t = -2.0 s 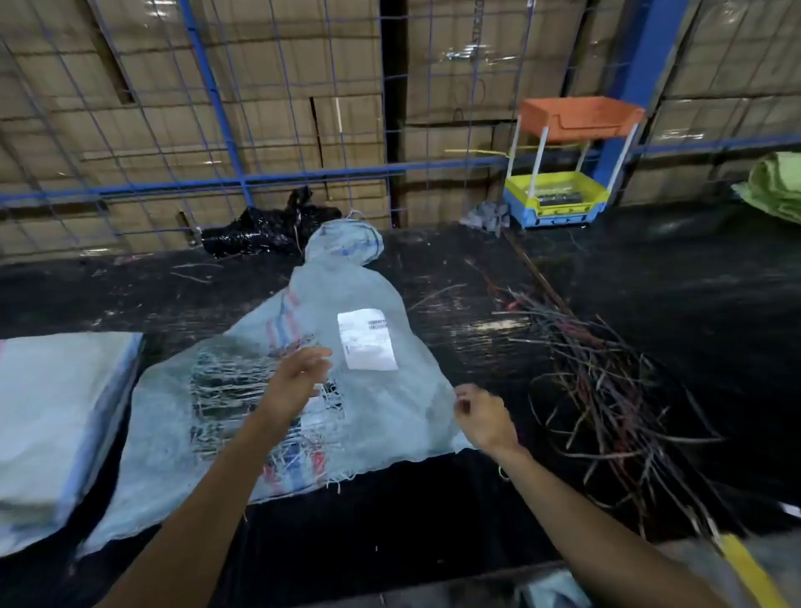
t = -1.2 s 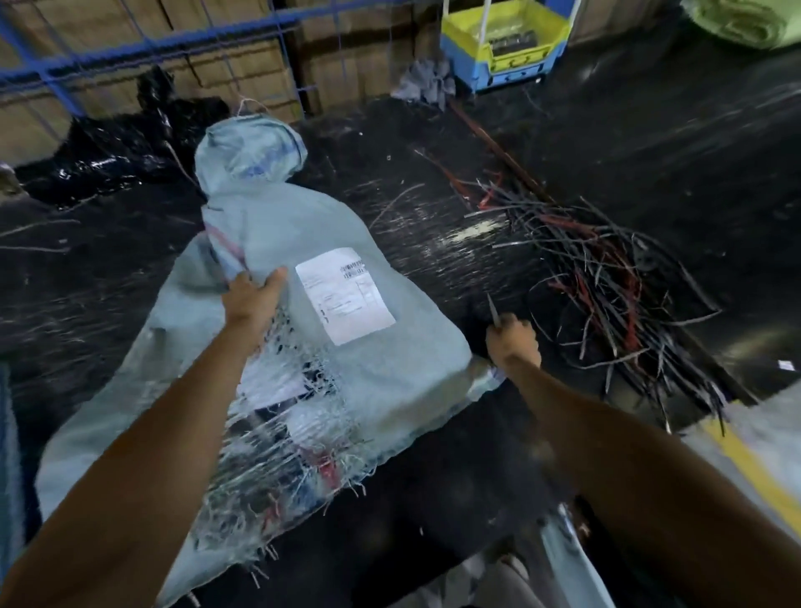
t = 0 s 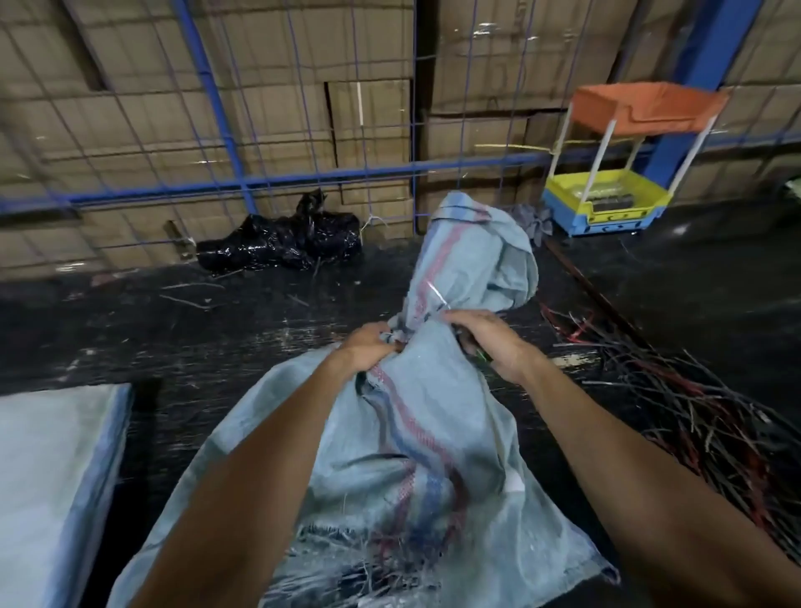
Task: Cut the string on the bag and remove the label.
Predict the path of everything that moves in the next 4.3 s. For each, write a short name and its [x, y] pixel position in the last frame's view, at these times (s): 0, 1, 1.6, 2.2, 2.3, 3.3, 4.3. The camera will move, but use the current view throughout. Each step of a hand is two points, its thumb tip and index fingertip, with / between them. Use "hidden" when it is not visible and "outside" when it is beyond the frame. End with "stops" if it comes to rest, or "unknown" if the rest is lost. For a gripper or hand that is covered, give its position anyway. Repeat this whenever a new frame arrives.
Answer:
torn gray-blue woven sack: [407, 451] [388, 420] [386, 447] [378, 460] [379, 460] [368, 469] [365, 475]
black and green scissors: [456, 321] [410, 250] [383, 292] [357, 331] [359, 328] [357, 364] [361, 354]
left hand: [413, 350]/[399, 342] [390, 276]/[340, 255] [346, 312]/[315, 295] [332, 293]/[295, 287] [335, 293]/[300, 287] [341, 344]/[316, 309] [348, 341]/[316, 301]
right hand: [438, 319]/[443, 337] [369, 237]/[378, 247] [365, 252]/[359, 245] [365, 329]/[357, 313] [370, 330]/[366, 310] [353, 376]/[352, 380] [358, 366]/[350, 369]

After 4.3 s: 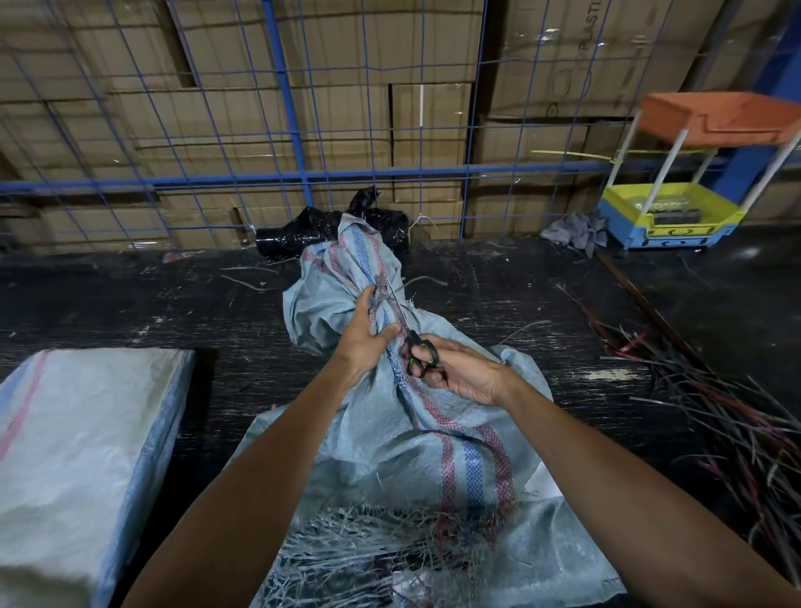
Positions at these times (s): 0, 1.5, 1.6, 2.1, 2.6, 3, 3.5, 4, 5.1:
torn gray-blue woven sack: [403, 458] [407, 458] [408, 459] [407, 459] [400, 458] [422, 461] [424, 480] [428, 491] [395, 440]
black and green scissors: [412, 338] [421, 335] [420, 335] [418, 330] [442, 332] [575, 361] [655, 557] hidden hidden
left hand: [399, 327]/[371, 286] [411, 343]/[384, 304] [409, 343]/[383, 303] [411, 348]/[389, 308] [405, 354]/[370, 318] [433, 360]/[391, 324] [450, 386]/[404, 347] [439, 381]/[424, 351] [409, 294]/[410, 268]
right hand: [410, 349]/[399, 352] [421, 348]/[412, 347] [419, 350]/[412, 349] [417, 332]/[410, 347] [430, 344]/[441, 339] [568, 378]/[575, 384] [697, 594]/[688, 577] [510, 350]/[510, 332] [445, 335]/[452, 325]

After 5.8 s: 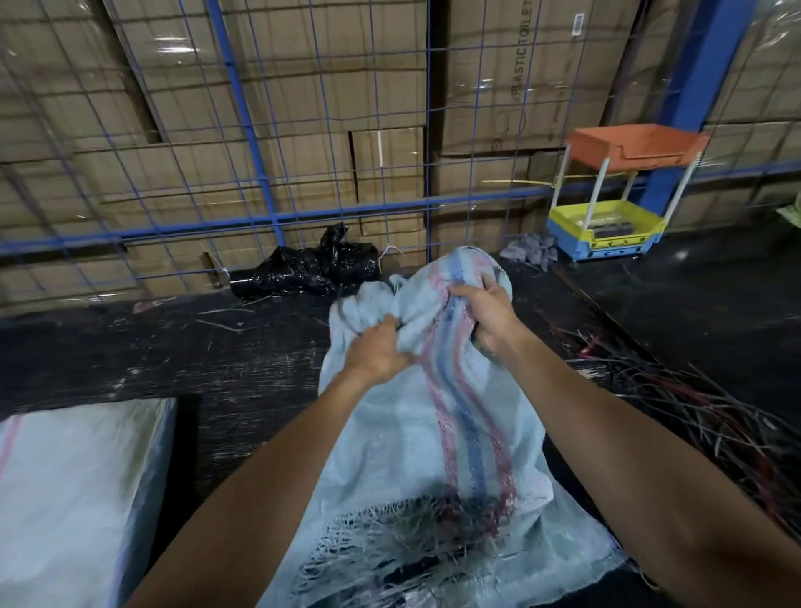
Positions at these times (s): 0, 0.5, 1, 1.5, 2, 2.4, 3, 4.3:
torn gray-blue woven sack: [419, 439] [402, 441] [408, 460] [420, 459] [419, 446] [419, 444] [411, 443] [401, 447]
white paper label: [527, 481] [527, 481] [527, 481] [527, 481] [464, 419] [462, 419] [450, 419] [442, 415]
left hand: [425, 353]/[400, 331] [350, 296]/[330, 273] [430, 367]/[435, 368] [445, 346]/[429, 361] [416, 339]/[406, 351] [411, 338]/[410, 347] [387, 338]/[385, 353] [395, 350]/[366, 350]
right hand: [444, 292]/[452, 276] [445, 356]/[448, 359] [445, 339]/[444, 323] [466, 386]/[444, 362] [449, 378]/[449, 368] [438, 375]/[433, 365] [445, 378]/[449, 377] [452, 384]/[442, 375]

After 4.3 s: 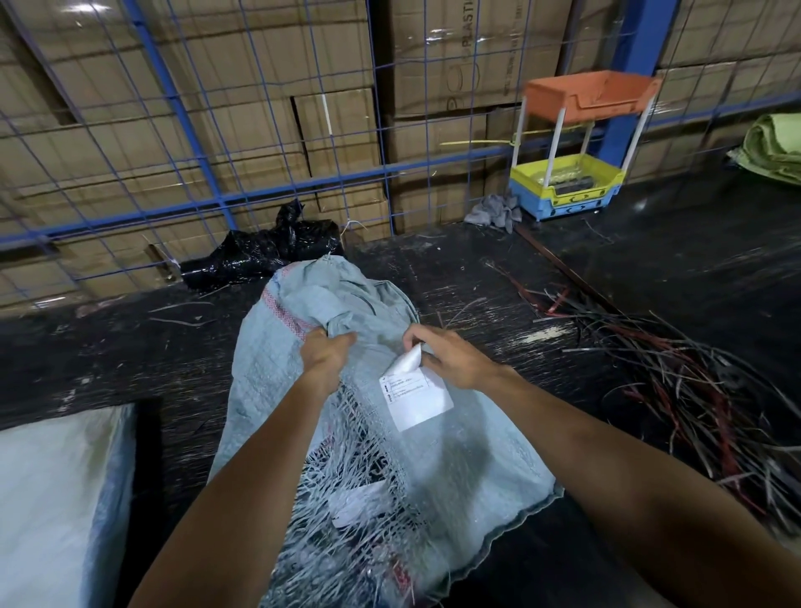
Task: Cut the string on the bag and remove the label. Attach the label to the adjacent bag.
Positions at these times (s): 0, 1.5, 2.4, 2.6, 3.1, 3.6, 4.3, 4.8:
torn gray-blue woven sack: [363, 432] [343, 443] [339, 443] [338, 443] [365, 422] stops
white paper label: [414, 390] [428, 410] [403, 391] [412, 381] [346, 456] [162, 537] outside outside
white striped woven sack: [58, 508] [58, 508] [58, 508] [58, 508] [58, 508] [58, 508] outside [9, 576]
left hand: [357, 330]/[328, 332] [392, 412]/[402, 384] [401, 440]/[407, 410] [380, 459]/[405, 411] [383, 476]/[389, 450] [317, 568]/[317, 534] outside/[67, 602] outside
right hand: [419, 358]/[407, 350] [437, 378]/[432, 365] [465, 336]/[464, 332] [482, 330]/[482, 325] [395, 402]/[399, 390] [269, 444]/[272, 431] [12, 528]/[17, 517] [38, 525]/[50, 509]

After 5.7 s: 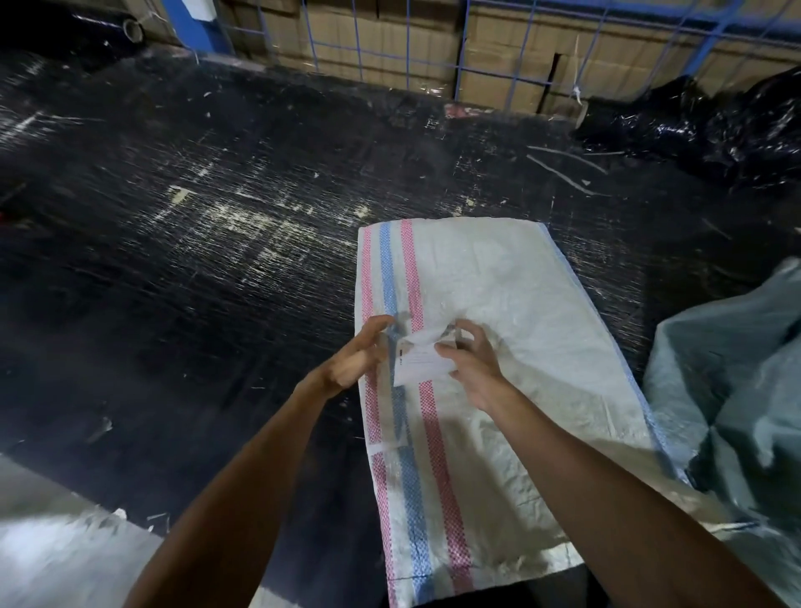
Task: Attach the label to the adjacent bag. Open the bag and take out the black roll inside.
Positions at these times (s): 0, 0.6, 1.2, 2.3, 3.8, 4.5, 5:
white paper label: [424, 356] [397, 360] [396, 361] [407, 367] [402, 372] [351, 335] [351, 335]
white striped woven sack: [501, 407] [501, 407] [501, 407] [501, 407] [501, 407] [426, 401] [426, 387]
left hand: [390, 356]/[400, 327] [366, 329]/[370, 341] [366, 331]/[369, 345] [404, 357]/[401, 325] [400, 381]/[398, 331] [453, 397]/[443, 357] [666, 381]/[661, 376]
right hand: [436, 347]/[452, 322] [408, 369]/[415, 331] [408, 372]/[418, 327] [408, 377]/[419, 337] [432, 405]/[426, 364] [491, 441]/[488, 404] outside

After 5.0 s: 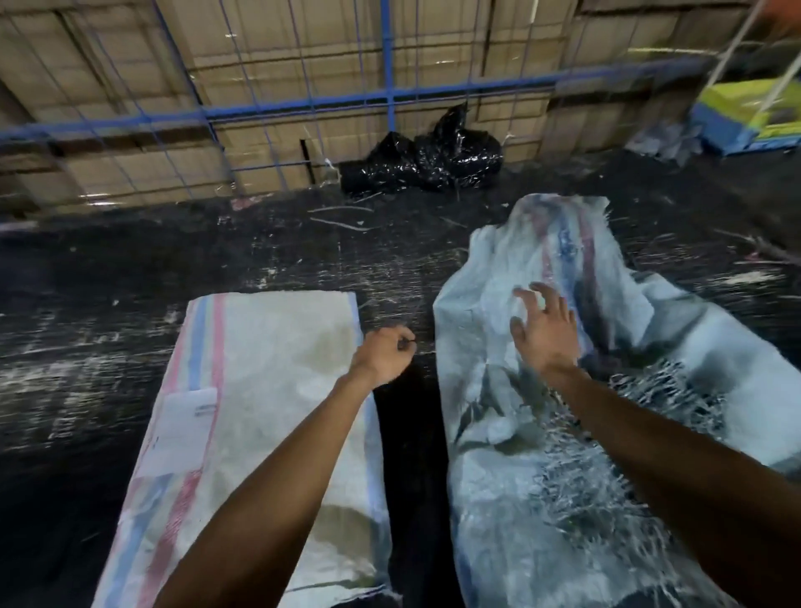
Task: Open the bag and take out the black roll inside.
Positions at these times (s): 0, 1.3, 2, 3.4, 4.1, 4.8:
torn gray-blue woven sack: [601, 401] [713, 436] [732, 428] [676, 399] [677, 401] [638, 363]
left hand: [413, 345]/[415, 342] [725, 273]/[647, 286] [734, 344]/[667, 309] [621, 311]/[598, 257] [626, 301]/[609, 301] [537, 209]/[546, 216]
right hand: [516, 325]/[518, 298] [721, 419]/[717, 412] [800, 331]/[765, 333] [672, 315]/[666, 267] [709, 268]/[688, 254] [704, 270]/[688, 266]

